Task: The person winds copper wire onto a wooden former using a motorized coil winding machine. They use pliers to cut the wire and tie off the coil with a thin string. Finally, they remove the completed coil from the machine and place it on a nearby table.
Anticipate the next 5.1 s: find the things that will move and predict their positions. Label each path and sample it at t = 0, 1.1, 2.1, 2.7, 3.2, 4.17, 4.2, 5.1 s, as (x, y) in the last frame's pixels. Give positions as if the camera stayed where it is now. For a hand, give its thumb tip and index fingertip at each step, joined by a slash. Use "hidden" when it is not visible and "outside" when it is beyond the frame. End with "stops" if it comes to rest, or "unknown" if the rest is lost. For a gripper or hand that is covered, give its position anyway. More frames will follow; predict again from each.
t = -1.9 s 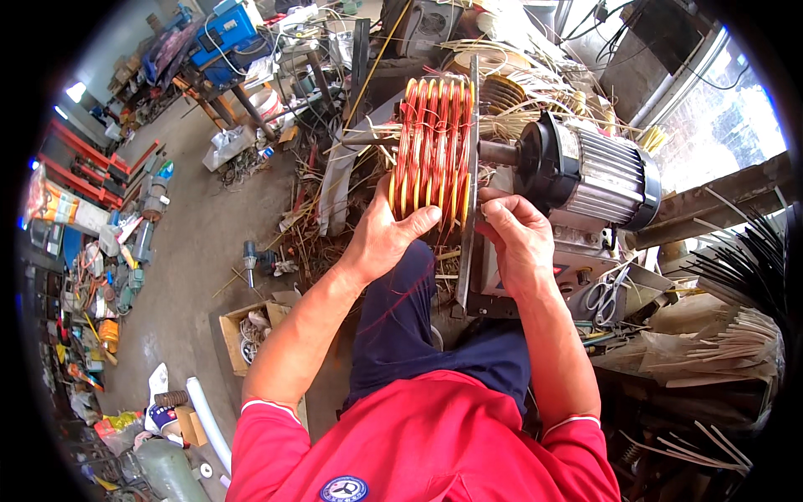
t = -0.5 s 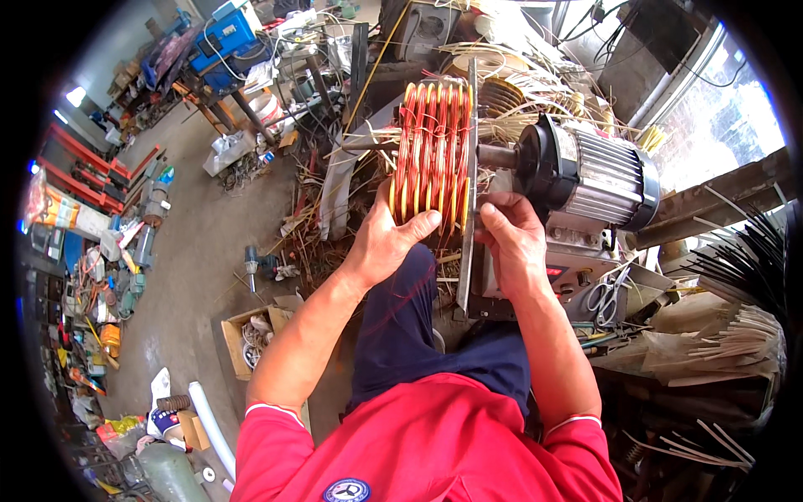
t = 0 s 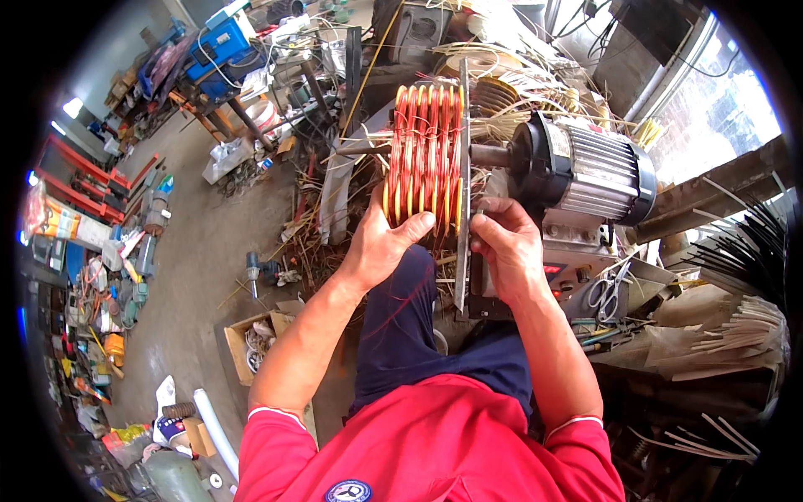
copper wire coil: (427, 153) (416, 150) (412, 148) (410, 152) (414, 155) (420, 148) (419, 149) (436, 146)
yellow grooved former half: (430, 102) (430, 102) (430, 102) (430, 102) (429, 103) (420, 202) (420, 202) (452, 202)
yellow grooved former half: (423, 203) (413, 198) (408, 195) (406, 201) (410, 201) (423, 93) stops
long flat metal winding bar: (463, 186) (463, 186) (463, 186) (463, 186) (463, 188) (461, 153) (460, 152) (472, 165)
left hand: (434, 214)/(425, 175) (413, 215)/(412, 182) (408, 212)/(404, 179) (404, 211)/(397, 178) (414, 224)/(417, 195) (374, 189)/(385, 178) (380, 186)/(391, 174) (422, 173)/(439, 161)
right hand: (481, 208)/(481, 205) (452, 209)/(453, 202) (455, 209)/(457, 193) (540, 328)/(548, 317) (514, 328)/(513, 316) (488, 234)/(497, 211) (482, 236)/(495, 212) (492, 194)/(467, 202)

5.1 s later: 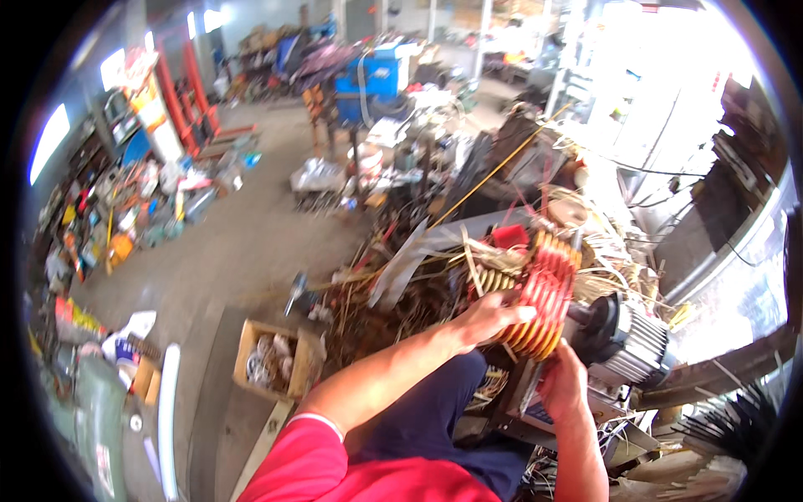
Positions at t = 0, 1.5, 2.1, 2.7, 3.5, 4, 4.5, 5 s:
copper wire coil: (547, 291) (531, 294) (536, 292) (537, 294) (532, 290) (531, 282) (529, 283) (534, 288)
yellow grooved former half: (534, 334) (516, 327) (515, 326) (513, 326) (504, 319) (499, 307) (497, 306) (505, 316)
left hand: (533, 308)/(540, 302) (524, 278)/(533, 288) (530, 275)/(537, 284) (531, 273)/(538, 283) (525, 270)/(538, 278) (521, 266)/(534, 279) (519, 263)/(532, 282) (526, 267)/(537, 280)
right hand: (562, 339)/(541, 338) (544, 351)/(544, 339) (571, 342)/(559, 335) (571, 345)/(559, 338) (570, 347)/(559, 342) (551, 337)/(537, 336) (540, 338)/(539, 330) (547, 339)/(544, 336)

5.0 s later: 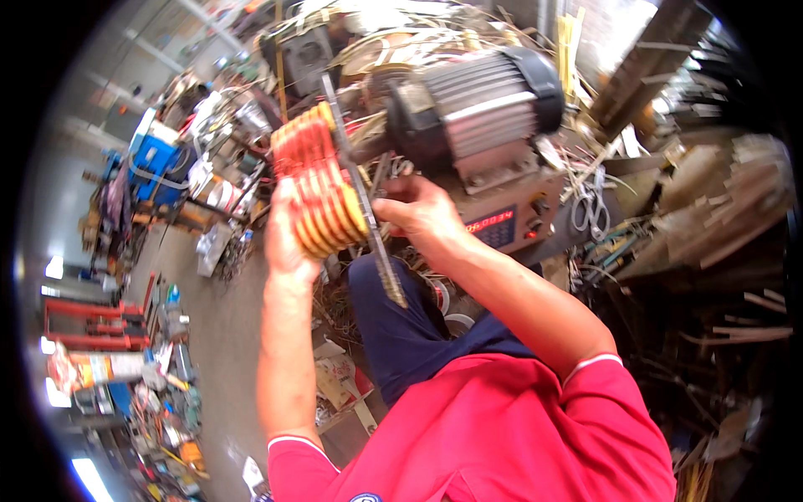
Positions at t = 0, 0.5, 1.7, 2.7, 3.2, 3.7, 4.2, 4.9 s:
copper wire coil: (314, 179) (320, 180) (325, 177) (313, 179) (307, 179) (312, 181) (301, 181) (240, 221)
yellow grooved former half: (330, 222) (339, 222) (347, 217) (333, 221) (320, 220) (326, 221) (313, 219) (260, 250)
yellow grooved former half: (304, 131) (298, 136) (300, 134) (300, 132) (302, 132) (297, 135) (296, 134) (225, 185)
left hand: (280, 180)/(312, 168) (289, 179)/(317, 169) (302, 182)/(330, 177) (284, 183)/(316, 170) (283, 189)/(307, 172) (287, 193)/(305, 177) (276, 189)/(296, 174) (219, 237)/(233, 220)
right hand: (374, 200)/(380, 196) (385, 195)/(385, 185) (395, 202)/(396, 193) (457, 276)/(458, 270) (558, 240)/(566, 218) (544, 307)/(544, 294) (543, 332)/(539, 324) (524, 340)/(518, 334)

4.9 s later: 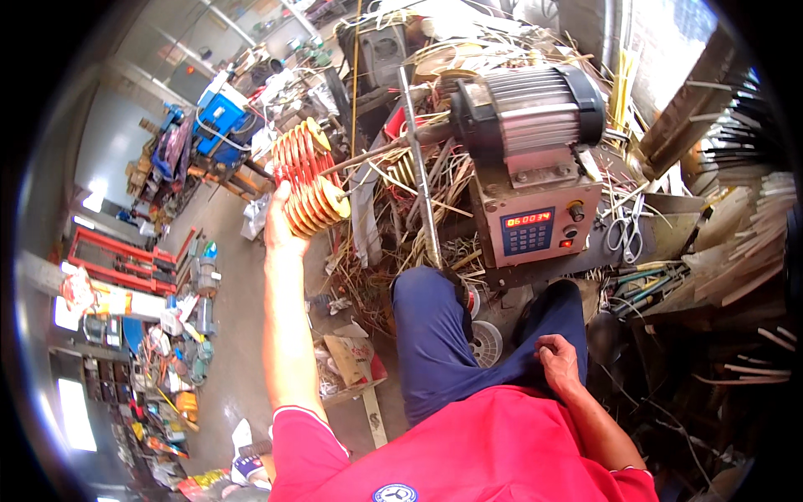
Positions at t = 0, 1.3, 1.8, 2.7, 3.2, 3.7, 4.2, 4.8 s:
copper wire coil: (305, 176) (386, 428) (386, 429) (370, 428) (378, 423) (389, 420) (375, 425) (387, 406)
yellow grooved former half: (317, 206) (357, 431) (375, 427) (381, 440) (419, 418) (612, 267) (609, 220) (597, 259)
yellow grooved former half: (299, 142) (403, 445) (404, 448) (403, 434) (403, 427) (420, 423) (412, 419) (421, 386)
left hand: (283, 185)/(298, 175) (337, 415)/(356, 394) (357, 442)/(349, 398) (367, 434)/(338, 408) (374, 429)/(346, 401) (370, 424)/(355, 386) (359, 433)/(339, 389) (391, 428)/(361, 362)
right hand: (543, 349)/(538, 343) (395, 389)/(391, 405) (399, 399)/(399, 407) (430, 436)/(408, 414) (468, 411)/(452, 395) (621, 282)/(618, 274) (624, 224)/(625, 221) (434, 390)/(452, 381)

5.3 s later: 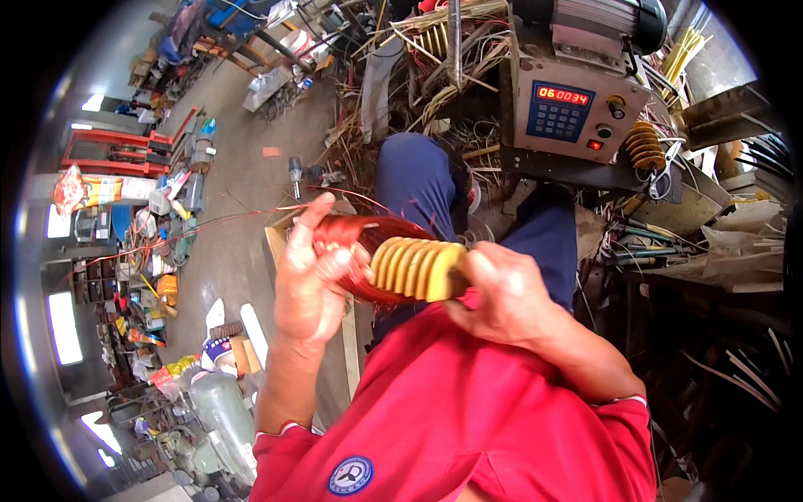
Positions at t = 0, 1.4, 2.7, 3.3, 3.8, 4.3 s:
copper wire coil: (358, 255) (399, 208) (209, 371) (151, 284) (148, 201) (156, 139)
left hand: (346, 255)/(332, 198) (358, 197)/(358, 172) (222, 398)/(220, 393) (150, 301)/(151, 300) (145, 225)/(152, 225) (146, 183)/(149, 184)
right hand: (456, 297)/(472, 274) (429, 220)/(428, 218) (196, 338)/(198, 346) (150, 266)/(154, 268) (149, 192)/(152, 189) (156, 135)/(160, 133)

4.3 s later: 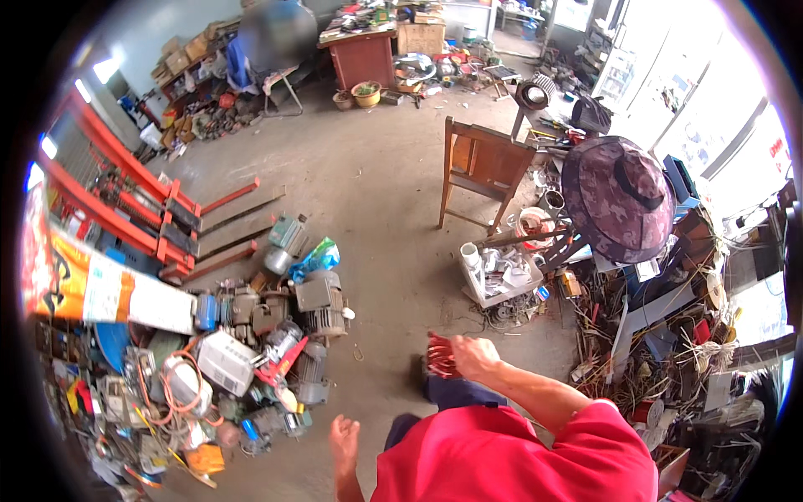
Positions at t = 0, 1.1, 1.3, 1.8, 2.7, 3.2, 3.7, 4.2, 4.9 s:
copper wire coil: (442, 355) (333, 93) (362, 56) (447, 54) (592, 139) (596, 163) (594, 150) stops
left hand: (358, 425)/(342, 415) (324, 96)/(321, 97) (355, 57)/(355, 58) (448, 51)/(447, 53) (447, 75)/(444, 77) (498, 75)/(496, 78) (481, 72)/(478, 75) (470, 61)/(469, 64) (482, 56)/(482, 57)
right hand: (456, 353)/(462, 349) (347, 89)/(356, 84) (382, 72)/(384, 82) (445, 61)/(450, 66) (588, 146)/(590, 148) (590, 170)/(595, 176) (586, 154)/(590, 166) (561, 85)/(562, 90) (566, 100)/(576, 108)

